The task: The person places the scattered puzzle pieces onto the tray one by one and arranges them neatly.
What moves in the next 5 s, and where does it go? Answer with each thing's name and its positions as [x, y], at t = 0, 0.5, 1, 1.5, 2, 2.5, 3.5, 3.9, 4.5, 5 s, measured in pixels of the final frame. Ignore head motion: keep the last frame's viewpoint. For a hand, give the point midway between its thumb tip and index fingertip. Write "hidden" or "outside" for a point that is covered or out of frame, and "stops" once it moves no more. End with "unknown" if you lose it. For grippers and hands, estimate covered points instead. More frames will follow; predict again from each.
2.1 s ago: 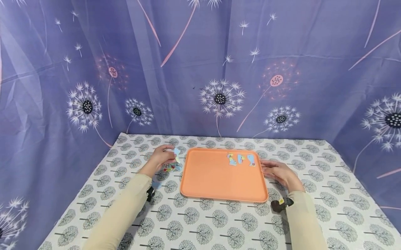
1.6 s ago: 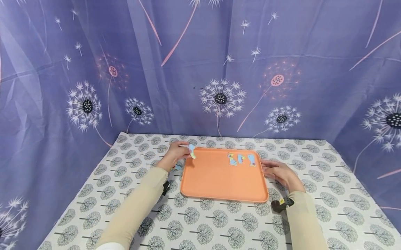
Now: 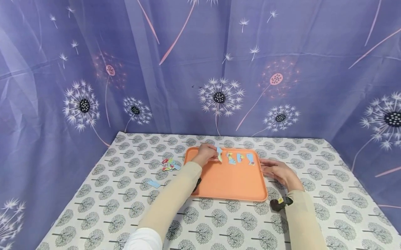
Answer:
left hand: [220, 152] [220, 154] [219, 156] [219, 153] [207, 147] [187, 147] [169, 163] [167, 166] [167, 166] [167, 161]

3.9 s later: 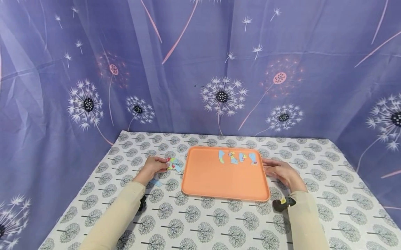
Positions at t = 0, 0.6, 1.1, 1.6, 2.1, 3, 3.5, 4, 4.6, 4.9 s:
blue puzzle piece with dark pattern: [177, 167] [177, 167] [176, 164] [177, 161] [192, 156] [205, 154] [211, 155] [213, 157] stops
left hand: [170, 165] [170, 165] [169, 160] [174, 152] [188, 149] [205, 146] [211, 151] [214, 153] [213, 153] [210, 152]

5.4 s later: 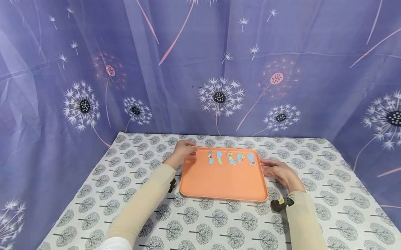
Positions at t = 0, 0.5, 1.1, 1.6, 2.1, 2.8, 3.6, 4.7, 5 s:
green and red puzzle piece: [169, 162] [169, 162] [169, 162] [169, 162] [170, 162] [171, 162] [173, 155] [189, 152] [195, 152]
left hand: [198, 148] [180, 150] [165, 156] [164, 161] [169, 161] [169, 162] [171, 154] [190, 150] [196, 150]

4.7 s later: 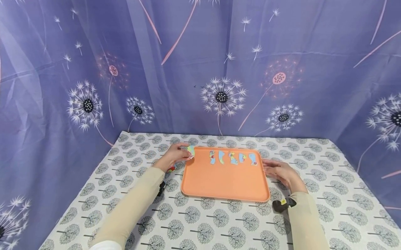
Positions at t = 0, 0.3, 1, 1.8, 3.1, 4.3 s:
green and red puzzle piece: [190, 152] [197, 152] [203, 156] stops
left hand: [192, 150] [197, 150] [205, 154] [203, 155] [177, 155] [172, 170]

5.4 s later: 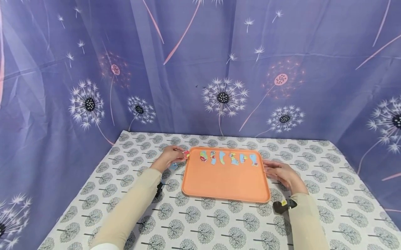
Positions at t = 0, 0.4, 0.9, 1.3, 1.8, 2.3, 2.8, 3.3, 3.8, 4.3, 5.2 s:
red puzzle piece: [186, 154] [194, 153] stops
light blue puzzle piece: [174, 166] [174, 166] [174, 166] [174, 166] [174, 166] [174, 166] [174, 166] [174, 166] [173, 164] [174, 164] [187, 153]
left hand: [187, 154] [196, 152] [198, 153] [197, 153] [193, 152] [183, 150] [171, 154] [171, 164] [172, 166] [175, 163] [186, 152]

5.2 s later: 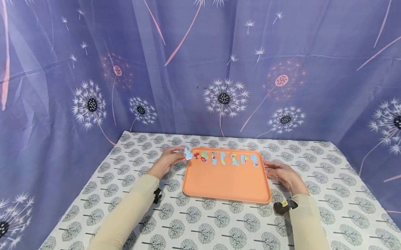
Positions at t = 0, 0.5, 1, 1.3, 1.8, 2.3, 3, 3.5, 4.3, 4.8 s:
light blue puzzle piece: [188, 153] [209, 153] [229, 156] [239, 160] [249, 167] [254, 173] [256, 174] stops
left hand: [187, 152] [208, 151] [229, 154] [239, 157] [250, 164] [255, 171] [256, 173] [256, 174] [228, 162] [194, 162]

